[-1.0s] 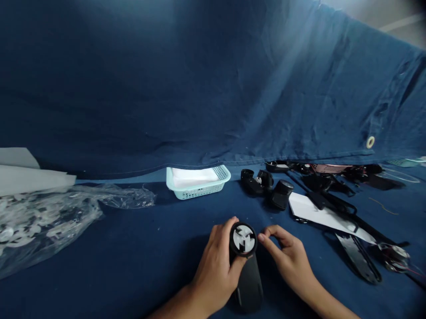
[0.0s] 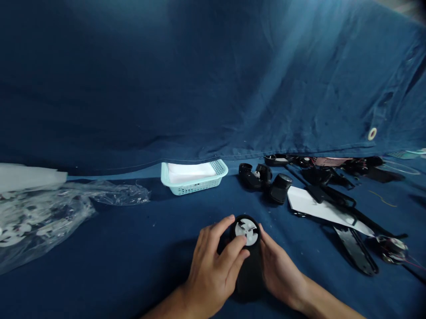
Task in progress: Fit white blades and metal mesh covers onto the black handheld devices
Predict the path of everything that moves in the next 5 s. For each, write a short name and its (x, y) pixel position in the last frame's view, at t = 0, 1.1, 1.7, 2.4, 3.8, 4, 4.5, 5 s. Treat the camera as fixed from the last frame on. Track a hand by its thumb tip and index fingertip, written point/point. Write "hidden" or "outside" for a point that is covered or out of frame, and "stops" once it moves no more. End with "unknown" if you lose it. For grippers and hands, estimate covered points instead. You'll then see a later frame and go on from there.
left hand: (239, 250)/(245, 239) (236, 253)/(252, 236) (233, 249)/(245, 228) (233, 250)/(245, 233) (243, 257)/(240, 232) (244, 261)/(244, 233) (245, 260)/(245, 232) (242, 258)/(245, 227)

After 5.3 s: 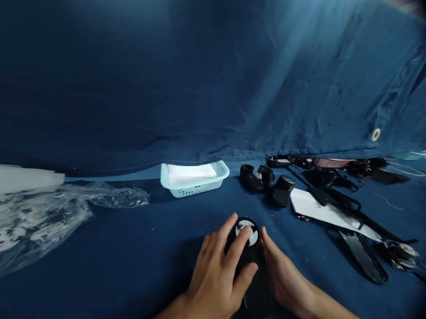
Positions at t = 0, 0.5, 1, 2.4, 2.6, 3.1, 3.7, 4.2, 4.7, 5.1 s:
black handheld device: (253, 261) (254, 263) (253, 267) (259, 271) stops
white blade rotor: (247, 233) (246, 233) (245, 233) (251, 248) (253, 247) (253, 245) (250, 246) (248, 245) (250, 244) (252, 244)
left hand: (248, 264)/(247, 230) (248, 262)/(250, 232) (244, 258)/(249, 234) (255, 273)/(256, 245) (258, 275)/(257, 244) (254, 272)/(253, 245) (249, 269)/(256, 242) (245, 266)/(254, 241) (244, 265)/(255, 242) (243, 263)/(254, 239)
right hand: (262, 226)/(239, 231) (260, 227)/(236, 232) (257, 230)/(233, 231) (255, 249)/(245, 240) (254, 248)/(245, 239) unknown

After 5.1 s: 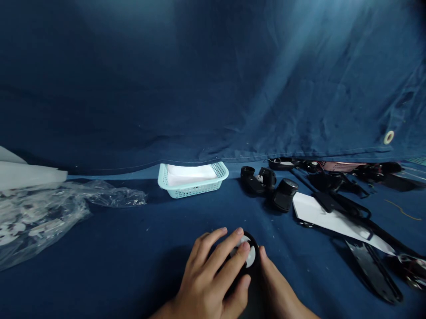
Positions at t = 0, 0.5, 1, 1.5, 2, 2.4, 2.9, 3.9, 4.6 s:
black handheld device: (254, 280) (252, 273) (243, 266) (243, 268) (241, 266) (239, 272) (232, 273) (245, 311) (239, 286)
white blade rotor: (246, 252) (248, 239) (242, 235) (242, 239) (241, 239) (240, 243) (227, 229) (251, 272) (238, 239)
left hand: (236, 272)/(248, 246) (234, 268)/(244, 236) (239, 265)/(240, 239) (241, 269)/(232, 235) (242, 268)/(226, 221) (248, 275)/(234, 225) (233, 246)/(230, 226) (255, 304)/(244, 251) (243, 264)/(235, 224)
right hand: (249, 254)/(239, 243) (245, 250)/(233, 241) (253, 235)/(230, 234) (252, 235)/(229, 241) (252, 236)/(228, 244) (252, 240)/(227, 248) (247, 243)/(224, 253) (248, 265)/(236, 249) (251, 251)/(238, 233)

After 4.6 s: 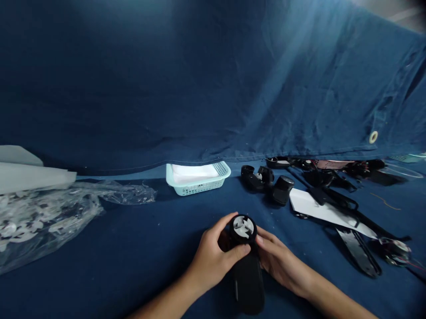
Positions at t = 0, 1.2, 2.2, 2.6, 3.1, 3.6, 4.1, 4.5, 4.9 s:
black handheld device: (246, 264) (248, 254) (248, 252) (245, 249) (247, 251) (249, 252) (235, 256) (238, 283) (236, 303)
white blade rotor: (244, 227) (255, 226) (264, 253) (259, 248) (262, 252) (264, 255) (245, 226) (248, 247) (247, 268)
left hand: (249, 246)/(240, 214) (239, 231)/(260, 243) (268, 271)/(254, 235) (260, 259)/(250, 236) (262, 266)/(250, 235) (263, 266)/(250, 238) (237, 226)/(245, 243) (238, 255)/(239, 256) (232, 279)/(235, 262)
right hand: (255, 236)/(243, 222) (265, 239)/(259, 214) (275, 238)/(258, 224) (273, 242)/(254, 221) (276, 245)/(257, 224) (278, 244)/(259, 227) (259, 244)/(249, 216) (260, 269)/(248, 229) (256, 300)/(245, 259)

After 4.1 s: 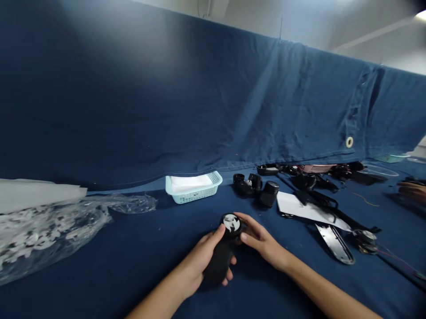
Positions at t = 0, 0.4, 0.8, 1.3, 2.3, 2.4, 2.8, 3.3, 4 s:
black handheld device: (223, 248) (224, 268) (220, 279) (219, 277) (210, 261) (208, 258) (209, 255) (207, 242) (209, 246)
white blade rotor: (231, 223) (232, 238) (229, 252) (227, 249) (212, 232) (209, 229) (207, 227) (209, 214) (220, 219)
left hand: (223, 222)/(233, 239) (222, 243)/(227, 249) (216, 259)/(223, 253) (215, 257)/(223, 251) (203, 243)/(216, 243) (202, 241)/(215, 242) (201, 241)/(213, 240) (199, 241)/(209, 236) (205, 246)/(212, 234)
right hand: (242, 236)/(235, 215) (240, 253)/(232, 224) (233, 272)/(226, 243) (227, 270)/(228, 245) (215, 247)/(211, 228) (213, 244)/(209, 225) (212, 239)/(208, 218) (222, 239)/(220, 217) (230, 252)/(222, 231)

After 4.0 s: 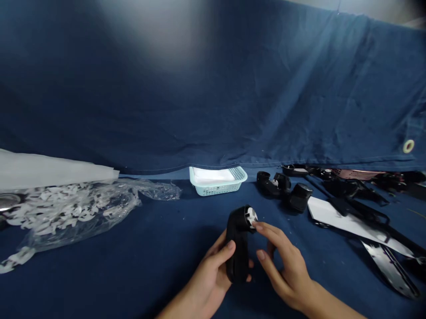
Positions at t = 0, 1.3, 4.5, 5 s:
black handheld device: (239, 243) (243, 260) hidden (226, 246)
white blade rotor: (251, 216) (265, 245) hidden (233, 218)
left hand: (236, 243)/(241, 230) (233, 256)/(250, 252) unknown
right hand: (263, 253)/(257, 230) (276, 264)/(275, 230) outside (260, 185)/(253, 196)

